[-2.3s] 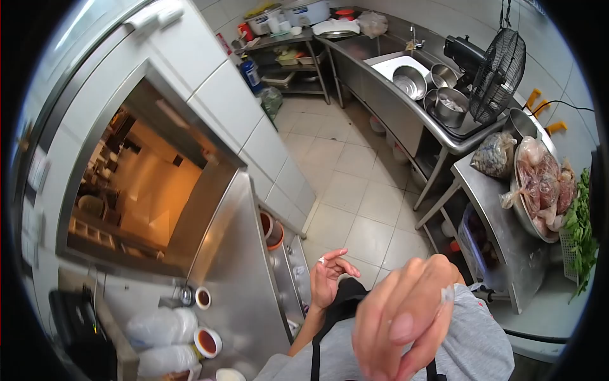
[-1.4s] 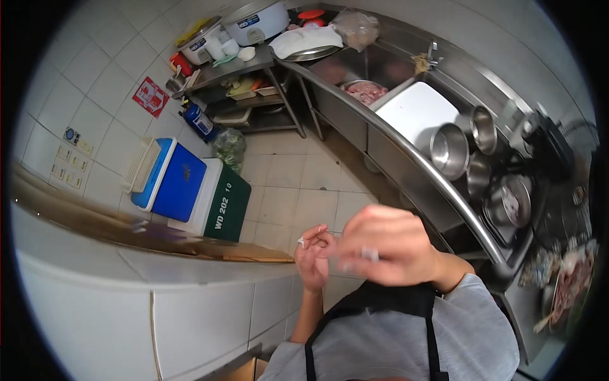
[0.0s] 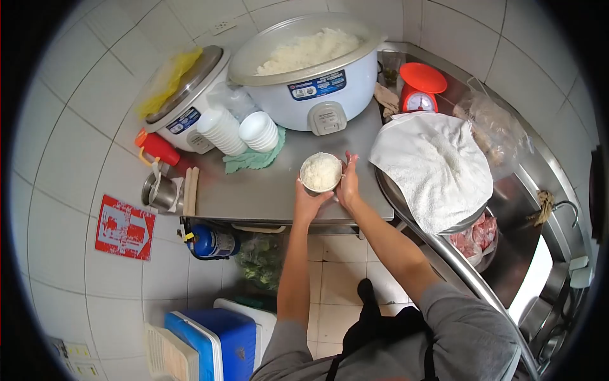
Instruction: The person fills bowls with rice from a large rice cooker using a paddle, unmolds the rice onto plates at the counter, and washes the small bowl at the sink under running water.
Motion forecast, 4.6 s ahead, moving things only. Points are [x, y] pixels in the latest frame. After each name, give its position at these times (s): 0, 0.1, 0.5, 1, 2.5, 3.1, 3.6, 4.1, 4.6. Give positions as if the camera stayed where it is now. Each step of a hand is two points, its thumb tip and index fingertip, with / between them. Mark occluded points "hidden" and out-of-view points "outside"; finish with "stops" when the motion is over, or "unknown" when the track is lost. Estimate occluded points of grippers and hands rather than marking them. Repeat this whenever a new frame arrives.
white bowl of rice: [321, 173] [331, 175] [519, 250] hidden hidden hidden hidden hidden hidden
left hand: [332, 192]/[308, 169] [344, 195]/[316, 171] [509, 270]/[486, 218] unknown
right hand: [357, 156]/[345, 152] [374, 161]/[359, 151] [543, 265]/[540, 232] unknown

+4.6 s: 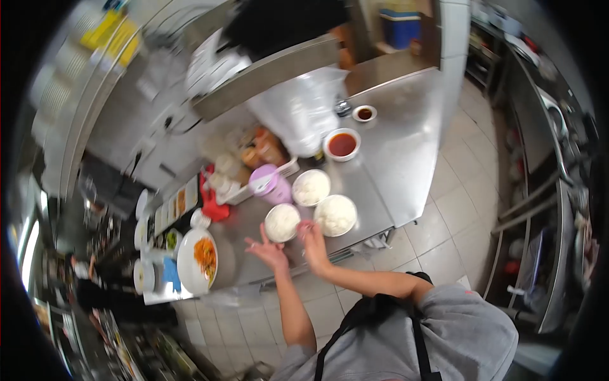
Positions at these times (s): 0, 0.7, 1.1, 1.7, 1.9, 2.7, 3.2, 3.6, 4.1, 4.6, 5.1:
left hand: [243, 251]/[246, 239] [494, 119]/[499, 126] [507, 86]/[513, 97] [538, 75]/[538, 80] [543, 74]/[542, 77] [567, 112]/[568, 115] [567, 115]/[567, 116] [566, 119]/[565, 119] [572, 116]/[571, 120] [563, 101]/[563, 108] [559, 98]/[560, 101]
right hand: [305, 228]/[301, 226] [513, 147]/[506, 153] [525, 115]/[520, 116] [559, 87]/[556, 90] [567, 91]/[566, 94] [570, 110]/[570, 112] [564, 106]/[565, 108] [566, 106]/[565, 108] [574, 107]/[574, 108] [559, 107]/[559, 109] [558, 95]/[557, 97]

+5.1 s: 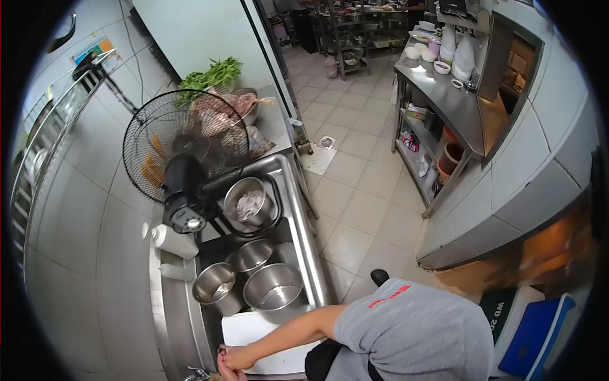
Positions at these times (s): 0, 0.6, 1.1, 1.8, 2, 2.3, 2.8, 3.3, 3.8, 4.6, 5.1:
white hand towel: [394, 90] [394, 90] [394, 90] [399, 86] [401, 86] [385, 83] [392, 78] [392, 85] hidden hidden hidden
left hand: [238, 359]/[236, 358] [333, 195]/[333, 192] [325, 183]/[320, 180] [364, 76]/[364, 78] [374, 71]/[376, 73] [387, 75]/[390, 78] [388, 70]/[390, 75] [379, 83]/[375, 82] [411, 158]/[416, 158] [444, 275]/[445, 275] unknown
right hand: [242, 366]/[244, 362] [359, 180]/[351, 172] [424, 170]/[428, 175] [396, 83]/[402, 91] [399, 83]/[399, 88] [396, 77]/[393, 82] [383, 76]/[389, 77] [376, 88]/[384, 90] [425, 154]/[426, 171] [436, 331]/[421, 331] unknown

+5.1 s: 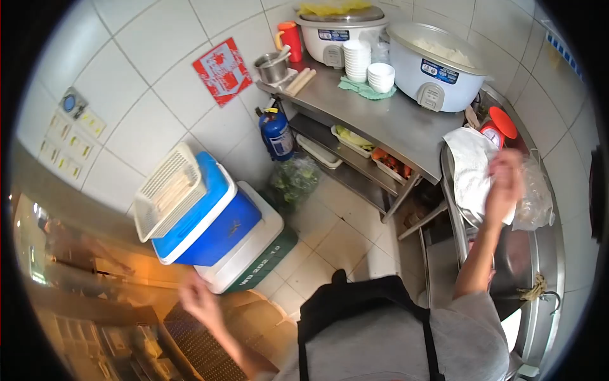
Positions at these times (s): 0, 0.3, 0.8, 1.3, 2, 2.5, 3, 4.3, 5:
white rice paddle: [277, 60] [277, 60] [277, 60] [269, 57] [275, 45] [268, 33] [277, 28] [462, 50] [454, 44]
small metal bowl: hidden hidden hidden hidden [270, 62] [266, 48] [261, 59] [299, 123] [294, 120]
left hand: [198, 281]/[198, 278] [121, 127]/[92, 88] [230, 10]/outside [261, 61]/[260, 62] [267, 59]/[263, 56] [261, 52]/[262, 44] [255, 65]/[258, 57] [302, 127]/[290, 126] [293, 125]/[283, 120]
right hand: [501, 162]/[497, 154] [511, 96]/[506, 51] outside [284, 60]/[279, 59] [283, 52]/[282, 49] [278, 44]/[278, 38] [283, 41]/[284, 34] [471, 57]/[464, 51] [460, 50]/[455, 47]

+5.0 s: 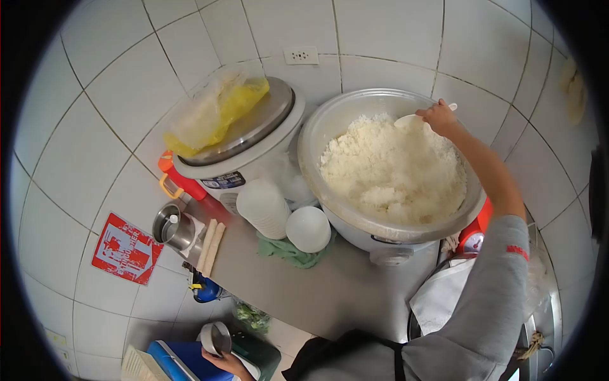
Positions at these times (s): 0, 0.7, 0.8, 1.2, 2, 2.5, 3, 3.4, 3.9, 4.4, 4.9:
white rice paddle: [417, 118] [396, 195] [400, 195] [403, 129] [388, 124] [452, 131] [443, 174] [414, 196] [391, 157] [355, 137] [379, 175]
small metal bowl: [216, 339] [243, 201] [274, 169] [373, 151] [369, 140] [361, 138] [351, 135] [344, 130] [325, 124] [344, 145] [341, 132]
left hand: [218, 347]/[205, 345] [221, 221]/[225, 196] [253, 185]/[250, 155] [365, 144]/[359, 128] [356, 135]/[359, 124] [352, 138]/[352, 123] [345, 138]/[335, 113] [340, 138]/[324, 115] [326, 134]/[303, 115] [344, 139]/[342, 129] [337, 135]/[324, 117]
right hand: [427, 124]/[418, 119] [400, 201]/[396, 199] [405, 206]/[405, 207] [423, 130]/[423, 122] [408, 115]/[395, 108] [460, 127]/[458, 124] [450, 182]/[444, 173] [416, 203]/[412, 197] [404, 162]/[393, 155] [374, 149]/[365, 134] [394, 177]/[384, 171]

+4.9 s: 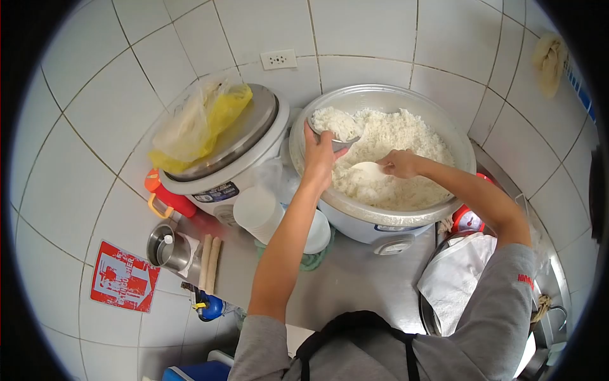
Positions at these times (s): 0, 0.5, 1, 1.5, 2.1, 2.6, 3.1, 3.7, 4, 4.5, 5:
white rice paddle: [371, 169] [401, 133] [378, 100] [383, 100] [387, 123] [367, 168] [396, 124] [399, 84] [376, 112] [374, 123] [377, 134]
small metal bowl: [334, 130] [335, 129] [345, 130] [357, 118] [333, 124] [326, 126] [322, 131] [353, 130] [362, 133] [353, 128] [357, 137]
left hand: [331, 134]/[314, 118] [332, 135]/[315, 116] [330, 129]/[333, 124] [329, 107]/[357, 102] [305, 111]/[333, 107] [293, 118]/[318, 108] [296, 121]/[321, 113] [323, 119]/[349, 114] [333, 119]/[361, 115] [330, 114]/[348, 111] [333, 120]/[353, 115]
right hand: [385, 169]/[375, 164] [410, 134]/[409, 137] [392, 114]/[383, 97] [395, 112]/[389, 102] [395, 130]/[391, 120] [374, 168]/[366, 165] [407, 130]/[406, 130] [416, 97]/[414, 71] [390, 133]/[382, 123] [393, 137]/[384, 132] [399, 133]/[390, 133]

